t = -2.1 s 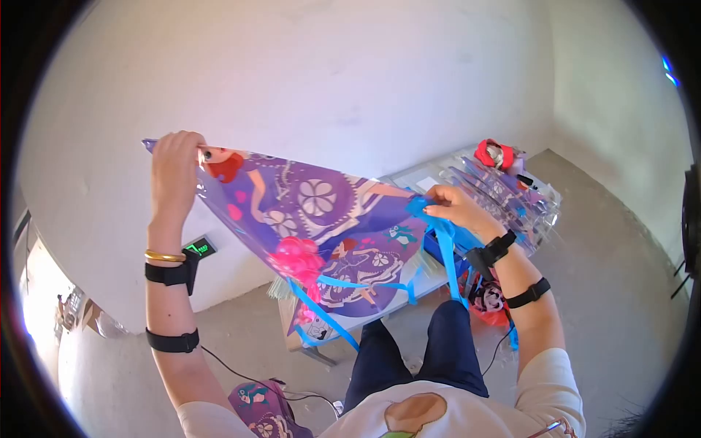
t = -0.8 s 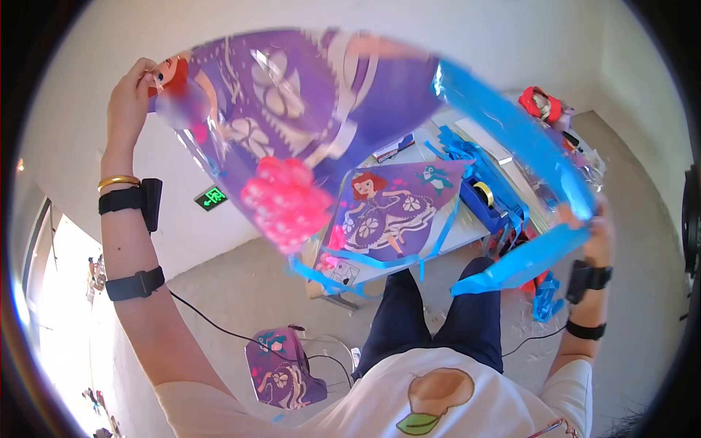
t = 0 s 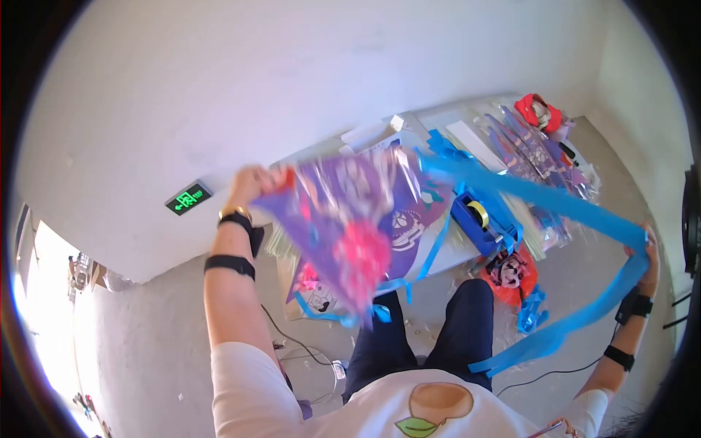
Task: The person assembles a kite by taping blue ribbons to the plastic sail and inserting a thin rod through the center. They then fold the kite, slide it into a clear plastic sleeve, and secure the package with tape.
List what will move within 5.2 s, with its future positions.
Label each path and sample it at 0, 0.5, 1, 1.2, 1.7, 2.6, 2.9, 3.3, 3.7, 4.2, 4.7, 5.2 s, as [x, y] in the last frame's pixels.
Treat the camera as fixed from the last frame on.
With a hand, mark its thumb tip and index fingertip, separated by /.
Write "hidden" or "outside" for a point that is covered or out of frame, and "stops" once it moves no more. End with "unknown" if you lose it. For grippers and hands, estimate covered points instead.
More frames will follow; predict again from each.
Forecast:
purple princess kite: [345, 219] [343, 108] [378, 246] [381, 246] [371, 246] stops
long blue ribbon tail: [624, 232] [568, 156] [535, 235] [528, 248] [518, 243] [508, 244] [510, 239] [525, 220] [526, 194] [490, 140] [486, 161] [474, 200]
flat purple princess kite sail: [407, 219] [407, 219] [407, 219] [407, 219] [324, 233] [327, 234] [319, 225] stops
left hand: [254, 173]/[259, 173] [249, 200]/[249, 198] [343, 301]/[343, 297] [333, 293]/[330, 287] [297, 293]/[289, 294] [271, 281]/[270, 282] [263, 257]/[254, 249] [363, 312]/[358, 288] [355, 311]/[352, 287] [358, 319]/[352, 292] [361, 317]/[353, 292] [364, 316]/[354, 290]
right hand: [650, 247]/[640, 224] [612, 206]/[615, 205] [584, 219]/[587, 217] [568, 223]/[571, 220] [551, 225]/[554, 221] [542, 222]/[544, 219] [540, 218]/[542, 214] [549, 206]/[552, 203] [553, 173]/[556, 168] [506, 115]/[507, 111] [527, 128]/[524, 117] [457, 243]/[458, 234]

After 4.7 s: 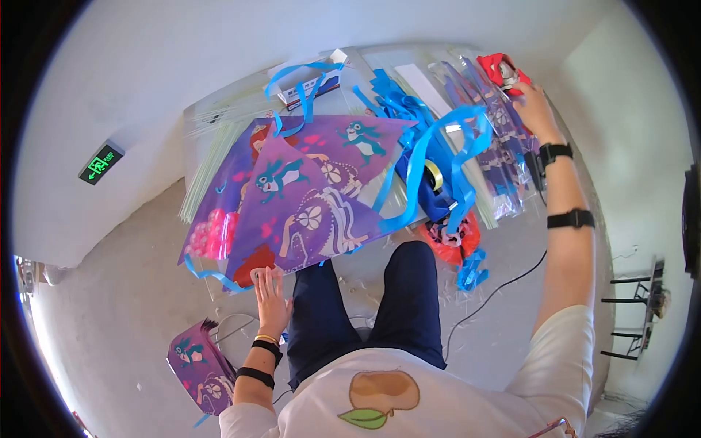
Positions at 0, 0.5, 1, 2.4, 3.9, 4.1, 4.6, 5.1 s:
long blue ribbon tail: [449, 126] [420, 161] [465, 156] [574, 179] [237, 262] [255, 263] [268, 258] [292, 250]
right hand: [511, 102]/[510, 88] [399, 215]/[399, 202] [519, 140]/[501, 113] [654, 164]/[656, 159] [164, 268]/[162, 266] [172, 268]/[171, 266] [189, 274]/[188, 271] [203, 273]/[202, 271]

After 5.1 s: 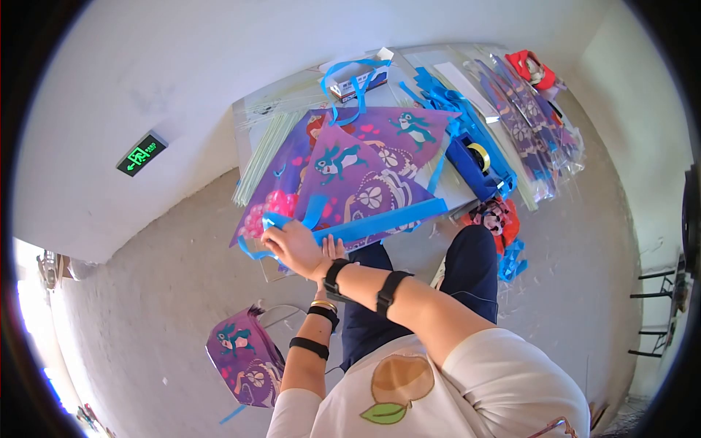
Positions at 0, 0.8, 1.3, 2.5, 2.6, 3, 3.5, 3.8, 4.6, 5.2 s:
long blue ribbon tail: [350, 230] [394, 217] [392, 217] [389, 214] [389, 215] [392, 213] [393, 214] [399, 211] [396, 216] [394, 221]
right hand: [269, 241]/[268, 239] [448, 191]/[450, 187] [449, 195]/[455, 195] [316, 238]/[310, 236] [322, 230]/[314, 227] [444, 211]/[441, 203] [457, 193]/[457, 183] [476, 185]/[476, 173] [461, 192]/[472, 189] [442, 205]/[471, 189]

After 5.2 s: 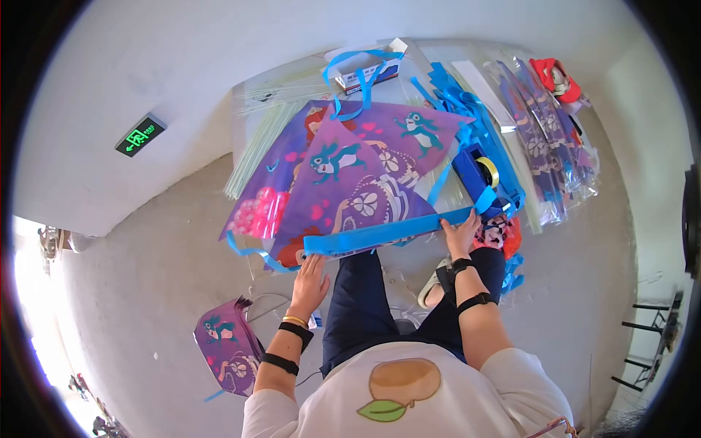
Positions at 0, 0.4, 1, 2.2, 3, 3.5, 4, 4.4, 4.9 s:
long blue ribbon tail: [389, 232] [389, 232] [388, 231] [371, 236] [369, 236] [368, 238] [365, 238] hidden hidden
left hand: [329, 278]/[324, 258] [367, 263]/[356, 242] [357, 268]/[346, 243] [358, 272]/[353, 248] [348, 270]/[343, 244] [324, 262]/[321, 246] [317, 263]/[318, 252] [300, 240]/[299, 239] [302, 244]/[293, 231]
right hand: [442, 220]/[476, 207] [442, 220]/[475, 207] [447, 217]/[477, 205] [369, 267]/[375, 239] [398, 246]/[386, 228] [399, 244]/[388, 227] [400, 239]/[389, 229] [392, 212]/[391, 213] [387, 200]/[387, 201]

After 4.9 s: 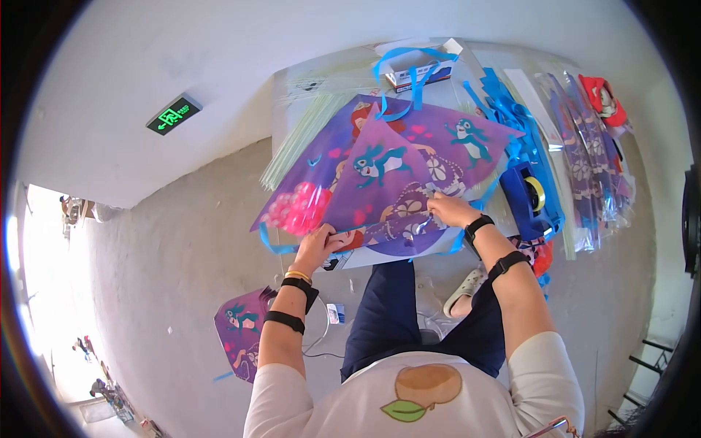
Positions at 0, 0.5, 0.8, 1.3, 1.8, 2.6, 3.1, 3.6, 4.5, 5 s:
purple princess kite: [391, 194] [387, 193] [389, 190] [391, 190] [393, 196] [403, 197] [410, 191] [403, 194] [383, 200] [389, 199]
thin pale rod: hidden hidden hidden hidden hidden hidden [572, 237] [576, 206] [437, 243] [410, 228]
left hand: [340, 247]/[332, 233] [357, 270]/[348, 242] [376, 261]/[370, 233] [376, 261]/[371, 233] [351, 266]/[343, 238] [412, 266]/[405, 234] [415, 262]/[404, 234] [409, 264]/[404, 234] [406, 265]/[400, 235] [405, 261]/[395, 232]
right hand: [432, 211]/[432, 211] [433, 210]/[432, 211] [433, 207]/[433, 208] [426, 239]/[423, 218] [454, 244]/[459, 216] [468, 234]/[471, 218] [576, 252]/[577, 251] [613, 263]/[610, 258] [557, 239]/[553, 242] [503, 209]/[501, 215]

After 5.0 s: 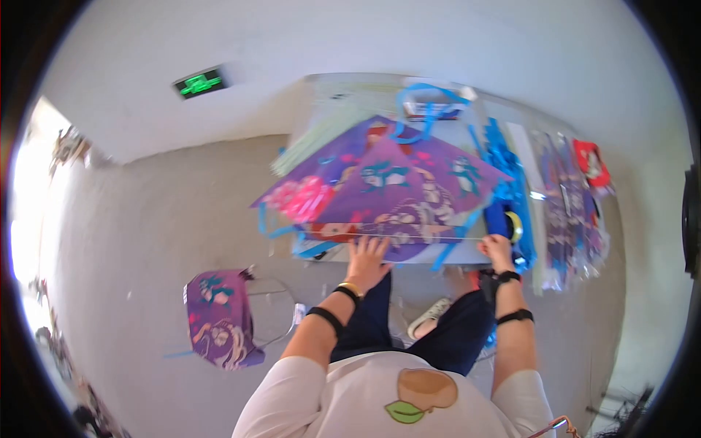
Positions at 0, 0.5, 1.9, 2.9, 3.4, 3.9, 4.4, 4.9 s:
thin pale rod: [400, 237] [398, 233] [396, 236] [396, 240] [397, 239] [394, 235] [388, 229] [387, 225]
right hand: [484, 237]/[481, 242] [474, 232]/[477, 234] [476, 250]/[480, 242] [524, 263]/[522, 265] [522, 280]/[516, 280] [516, 267]/[514, 270] [429, 264]/[423, 259] [393, 247]/[385, 239]

